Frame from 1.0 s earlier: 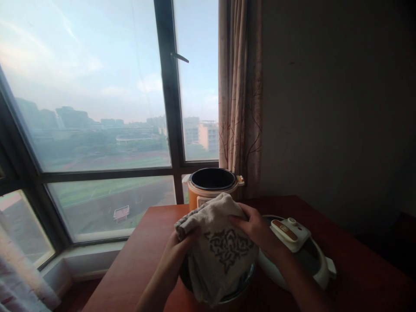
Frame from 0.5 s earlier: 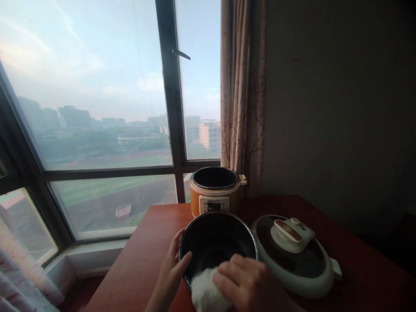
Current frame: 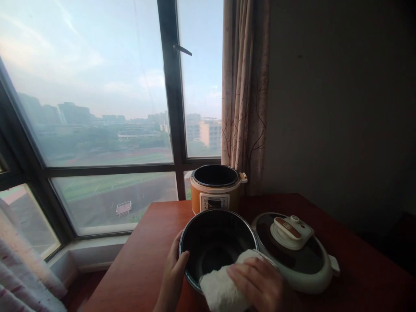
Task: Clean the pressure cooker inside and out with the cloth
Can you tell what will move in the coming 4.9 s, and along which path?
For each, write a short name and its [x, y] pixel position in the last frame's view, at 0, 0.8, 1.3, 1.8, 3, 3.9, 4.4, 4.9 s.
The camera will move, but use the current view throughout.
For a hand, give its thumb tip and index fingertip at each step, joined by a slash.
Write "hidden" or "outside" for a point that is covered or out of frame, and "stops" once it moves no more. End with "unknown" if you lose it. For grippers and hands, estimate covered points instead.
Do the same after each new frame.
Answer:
white patterned cloth: [226, 285] [220, 249] [224, 265] [227, 282] [235, 280] [234, 285] stops
left hand: [188, 247]/[188, 232] [206, 245]/[206, 240] unknown
right hand: [241, 287]/[225, 278] [247, 246]/[230, 238] unknown

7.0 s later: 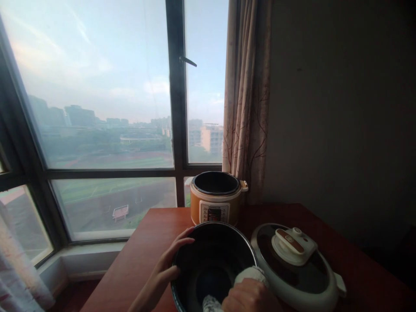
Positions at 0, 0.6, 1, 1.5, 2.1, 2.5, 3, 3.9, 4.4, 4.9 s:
white patterned cloth: [238, 290] [233, 294] [233, 296] [233, 292] [231, 294] [231, 293] [232, 290] [230, 289] [229, 293] [227, 296]
left hand: [182, 270]/[194, 242] [189, 288]/[195, 265] [184, 287]/[194, 259] [180, 263]/[191, 242] [188, 295]/[200, 269] [182, 277]/[193, 272] [181, 264]/[191, 255] [176, 272]/[190, 263] [185, 281]/[193, 264] [189, 283]/[200, 267]
right hand: [230, 296]/outside [231, 293]/outside [228, 297]/outside [227, 294]/[231, 311] [228, 291]/[229, 311] [227, 294]/[232, 311] [226, 288]/[232, 307] [222, 296]/[231, 308] [222, 289]/[224, 306] [226, 291]/[219, 309]

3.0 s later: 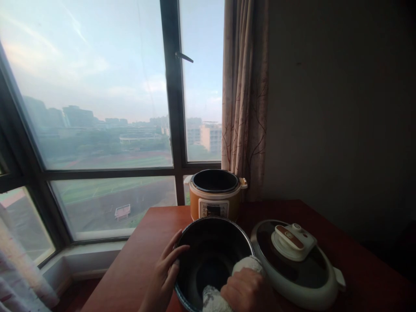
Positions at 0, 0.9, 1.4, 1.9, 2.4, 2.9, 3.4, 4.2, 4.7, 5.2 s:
white patterned cloth: [231, 287] [229, 286] [228, 290] [226, 294] [231, 287] [227, 286] [224, 293] [228, 288] [230, 292] [232, 297]
left hand: [181, 263]/[191, 253] [175, 270]/[189, 262] [185, 279]/[192, 262] [189, 281]/[200, 264] [177, 262]/[190, 248] [185, 266]/[193, 255] [182, 278]/[194, 254] [179, 251]/[188, 245] [184, 282]/[192, 263] [186, 270]/[197, 261]
right hand: [226, 285]/[232, 303] [222, 293]/[230, 305] [221, 286]/[224, 303] [226, 288]/[219, 306] [224, 296]/[233, 302] [220, 282]/[224, 300] [213, 286]/[217, 302] [214, 290]/[226, 304] unknown

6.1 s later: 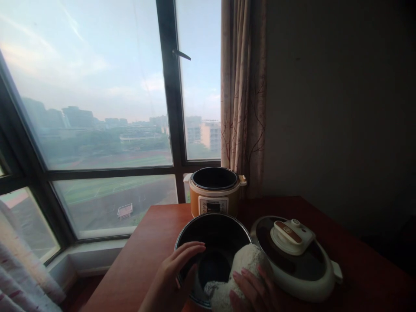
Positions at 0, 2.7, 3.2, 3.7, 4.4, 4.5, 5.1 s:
white patterned cloth: [241, 276] [239, 278] [231, 266] [231, 296] [231, 260] [232, 266] [229, 281]
left hand: [197, 265]/[205, 249] [226, 299]/[226, 293] [238, 266]/[242, 263] [210, 307]/outside [238, 257]/[242, 252] [238, 276]/[244, 267] [211, 291]/[215, 293]
right hand: [242, 293]/[228, 292] [247, 238]/[244, 234] [247, 239]/[243, 235] [248, 238]/[246, 235] [249, 237]/[246, 233] [249, 236]/[246, 232] [257, 233]/[253, 232]

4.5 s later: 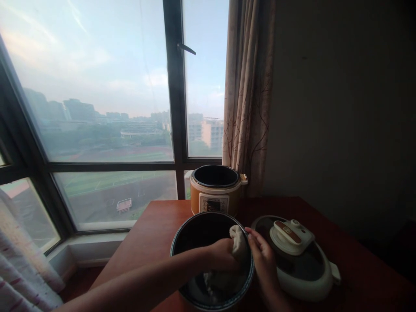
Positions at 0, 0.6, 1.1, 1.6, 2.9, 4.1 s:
white patterned cloth: [231, 263] [228, 278] [231, 257] [227, 284] [234, 275] [238, 261]
left hand: [237, 273]/[242, 265] [209, 287]/[213, 289] [236, 254]/[242, 250] [206, 291]/[208, 289] [220, 295]/[223, 294] [232, 284]/[234, 283]
right hand: [248, 235]/[245, 230] [257, 232]/[252, 230] [255, 257]/[253, 244] [256, 239]/[252, 233] [249, 235]/[247, 232] [250, 232]/[247, 229]

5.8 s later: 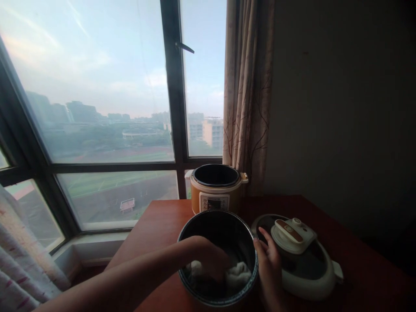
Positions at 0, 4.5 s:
white patterned cloth: [231, 276] [226, 245]
left hand: [217, 286]/[218, 284] [233, 235]/[237, 233]
right hand: [255, 236]/[258, 229] [255, 245]/[250, 238]

